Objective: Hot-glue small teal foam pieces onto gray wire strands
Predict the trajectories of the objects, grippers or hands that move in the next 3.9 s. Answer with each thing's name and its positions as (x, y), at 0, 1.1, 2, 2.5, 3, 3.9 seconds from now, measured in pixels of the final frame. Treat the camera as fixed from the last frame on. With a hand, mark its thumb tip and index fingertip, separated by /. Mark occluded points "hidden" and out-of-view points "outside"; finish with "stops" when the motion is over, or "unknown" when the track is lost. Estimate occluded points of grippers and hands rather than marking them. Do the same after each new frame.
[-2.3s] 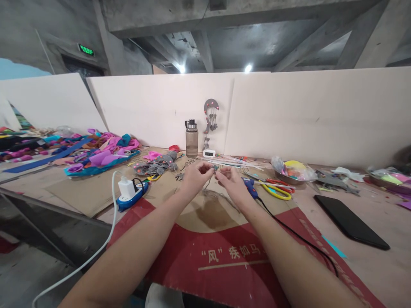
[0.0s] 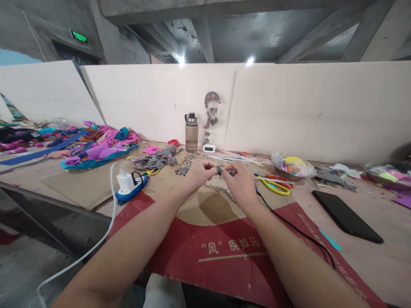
left hand: (219, 170)/(217, 173) (219, 167)/(217, 171) (217, 172)/(215, 174) (201, 162)/(200, 165) (199, 165)/(194, 169) (200, 167)/(201, 169)
right hand: (223, 169)/(225, 174) (224, 170)/(225, 170) (221, 173)/(222, 173) (226, 171)/(234, 172) (228, 169)/(239, 172) (225, 171)/(232, 174)

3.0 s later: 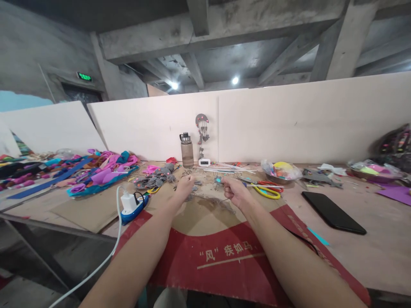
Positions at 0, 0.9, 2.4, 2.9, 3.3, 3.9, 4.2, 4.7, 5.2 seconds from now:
gray wire strand with teal foam piece: (218, 181) (215, 184) (213, 187) stops
left hand: (195, 179)/(191, 184) (195, 181)/(197, 183) (197, 186)/(200, 185) (196, 187)/(199, 186) (196, 187)/(199, 186) stops
right hand: (220, 180)/(230, 182) (217, 182)/(224, 184) (217, 186)/(219, 188) stops

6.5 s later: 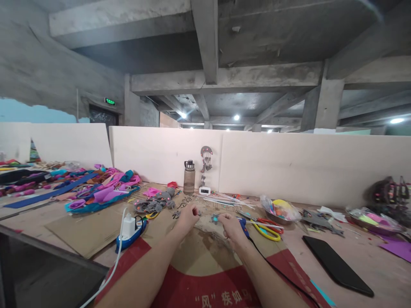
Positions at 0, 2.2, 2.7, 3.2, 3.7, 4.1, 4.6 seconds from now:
left hand: (195, 217)/(197, 216) (202, 214)/(203, 213) (211, 218)/(214, 219) stops

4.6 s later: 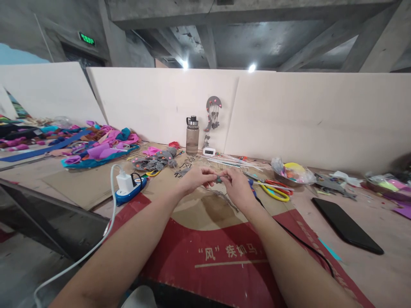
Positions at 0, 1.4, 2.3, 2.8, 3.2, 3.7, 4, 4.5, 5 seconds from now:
blue hot glue gun: (250, 183) (250, 183) (250, 183) (250, 183) (250, 183) (250, 183) (250, 183) (241, 181) (236, 173)
gray wire strand with teal foam piece: (219, 179) (217, 175) (215, 176) (217, 175) (218, 174) (217, 174) (217, 174) (205, 159) (200, 157)
left hand: (219, 178)/(220, 179) (216, 176)/(213, 176) (218, 176)/(211, 172) (220, 177)/(218, 174) (223, 178)/(219, 176) (223, 178)/(221, 177) (220, 174)/(216, 172) (207, 161)/(203, 161) (204, 159)/(200, 161)
right hand: (223, 178)/(220, 178) (222, 177)/(221, 172) (221, 177)/(221, 179) (224, 174)/(222, 180) (224, 173)/(222, 179) (223, 173)/(222, 179) (222, 174)/(220, 181) (242, 185)/(247, 183) unknown

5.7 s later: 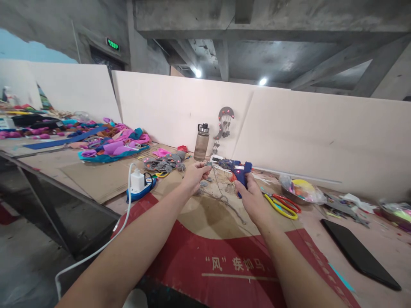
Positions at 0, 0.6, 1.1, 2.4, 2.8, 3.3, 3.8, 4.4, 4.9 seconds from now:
blue hot glue gun: (238, 170) (237, 171) (238, 171) (239, 194) (237, 192) (232, 190) stops
gray wire strand with teal foam piece: (210, 164) (211, 165) (211, 165) (216, 168) (224, 176) (227, 179) (228, 181) stops
left hand: (215, 167)/(210, 169) (216, 168)/(210, 169) (216, 169)/(210, 171) (220, 170)/(214, 172) (227, 178)/(221, 180) (230, 182)/(225, 183) (233, 185)/(229, 185) (233, 185)/(232, 185) (233, 186)/(232, 188)
right hand: (237, 180)/(237, 174) (235, 182)/(237, 170) (235, 182)/(239, 169) (244, 189)/(247, 189) (225, 185)/(233, 181) (235, 182)/(234, 183) (236, 180)/(234, 184) stops

